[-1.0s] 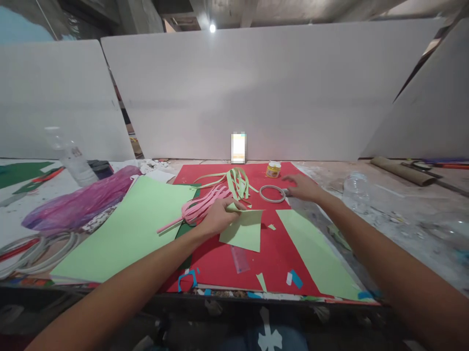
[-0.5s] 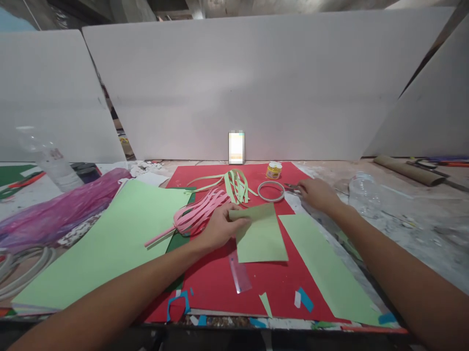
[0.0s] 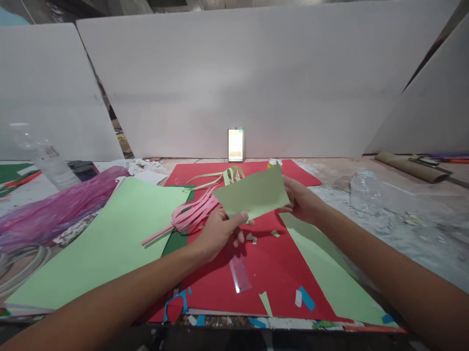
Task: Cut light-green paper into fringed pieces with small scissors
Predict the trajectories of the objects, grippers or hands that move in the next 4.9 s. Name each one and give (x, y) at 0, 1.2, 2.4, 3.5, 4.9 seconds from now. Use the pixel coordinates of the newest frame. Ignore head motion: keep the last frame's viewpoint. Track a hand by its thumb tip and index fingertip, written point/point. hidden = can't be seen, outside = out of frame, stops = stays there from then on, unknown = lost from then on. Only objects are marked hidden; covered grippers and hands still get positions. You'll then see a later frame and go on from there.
light-green paper square: (253, 194) (261, 180) (246, 196) (244, 198) (282, 168)
small scissors: hidden (293, 183) (279, 190) (272, 195) (303, 183)
pink looped paper tassel: (192, 214) (192, 214) (192, 214) (192, 214) (246, 169)
left hand: (249, 213)/(249, 226) (249, 227)/(253, 225) (248, 213)/(250, 229) (247, 216)/(248, 215) (219, 200)/(217, 206)

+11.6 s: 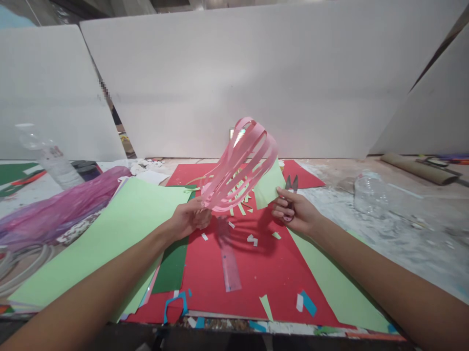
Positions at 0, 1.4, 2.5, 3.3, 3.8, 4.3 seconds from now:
light-green paper square: (268, 184) (267, 183) (264, 182) (262, 184) (241, 206) (233, 191)
small scissors: (291, 187) (291, 188) (290, 187) (289, 187) (273, 197) (268, 196)
pink looped paper tassel: (239, 167) (232, 165) (222, 152) (226, 154) (250, 176) (250, 176)
left hand: (208, 207)/(196, 216) (204, 208)/(197, 215) (206, 199)/(201, 206) (210, 194)/(211, 195) (231, 196)/(236, 193) (235, 198)/(236, 197)
right hand: (276, 188)/(289, 200) (276, 189)/(288, 201) (276, 189)/(287, 202) (273, 190)/(285, 203) (256, 205)/(272, 215) (258, 201)/(257, 206)

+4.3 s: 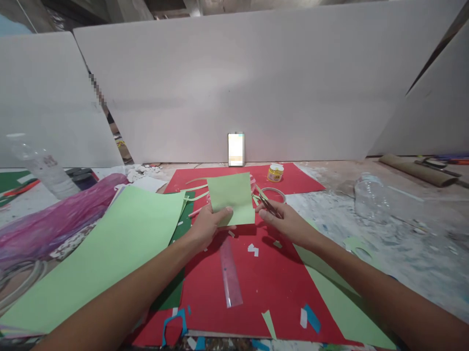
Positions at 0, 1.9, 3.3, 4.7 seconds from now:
light-green paper square: (232, 199) (242, 204) (247, 209) (249, 214)
small scissors: (268, 205) hidden (253, 228) (250, 232)
left hand: (235, 207)/(235, 205) (230, 207)/(231, 216) (236, 213)/(235, 226) (237, 218)/(239, 232)

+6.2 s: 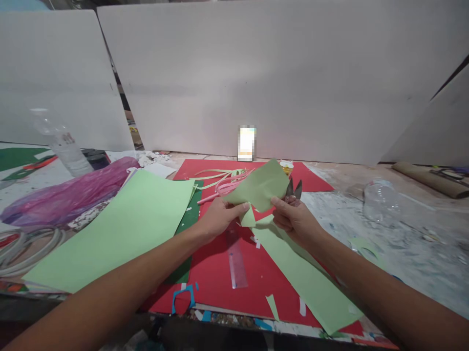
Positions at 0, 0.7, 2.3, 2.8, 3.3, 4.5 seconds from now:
light-green paper square: (262, 186) (279, 207) (246, 247) stops
small scissors: (294, 192) (313, 179) (283, 198) (264, 210) (261, 211) (258, 211)
small light-green paper piece: (247, 216) (241, 198) (247, 203) (244, 191) (252, 198) (249, 204)
left hand: (253, 205)/(251, 211) (246, 208)/(248, 209) (257, 207)/(255, 212) (244, 198)/(242, 201) (254, 209)/(255, 210) (256, 209)/(253, 212)
right hand: (271, 198)/(288, 212) (294, 184)/(303, 183) (261, 206)/(276, 215) (266, 204)/(266, 224) (264, 206)/(264, 228) (259, 205)/(263, 226)

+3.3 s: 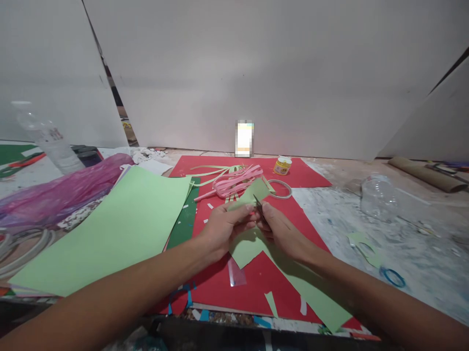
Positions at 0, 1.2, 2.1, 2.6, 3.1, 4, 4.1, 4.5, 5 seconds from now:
small scissors: (259, 208) (257, 208) (255, 207) (261, 208) (272, 193) (263, 208) stops
right hand: (263, 203)/(263, 225) (257, 202)/(261, 223) (256, 200)/(263, 224) (259, 200)/(265, 218) (266, 195)/(265, 208) (265, 202)/(264, 223) stops

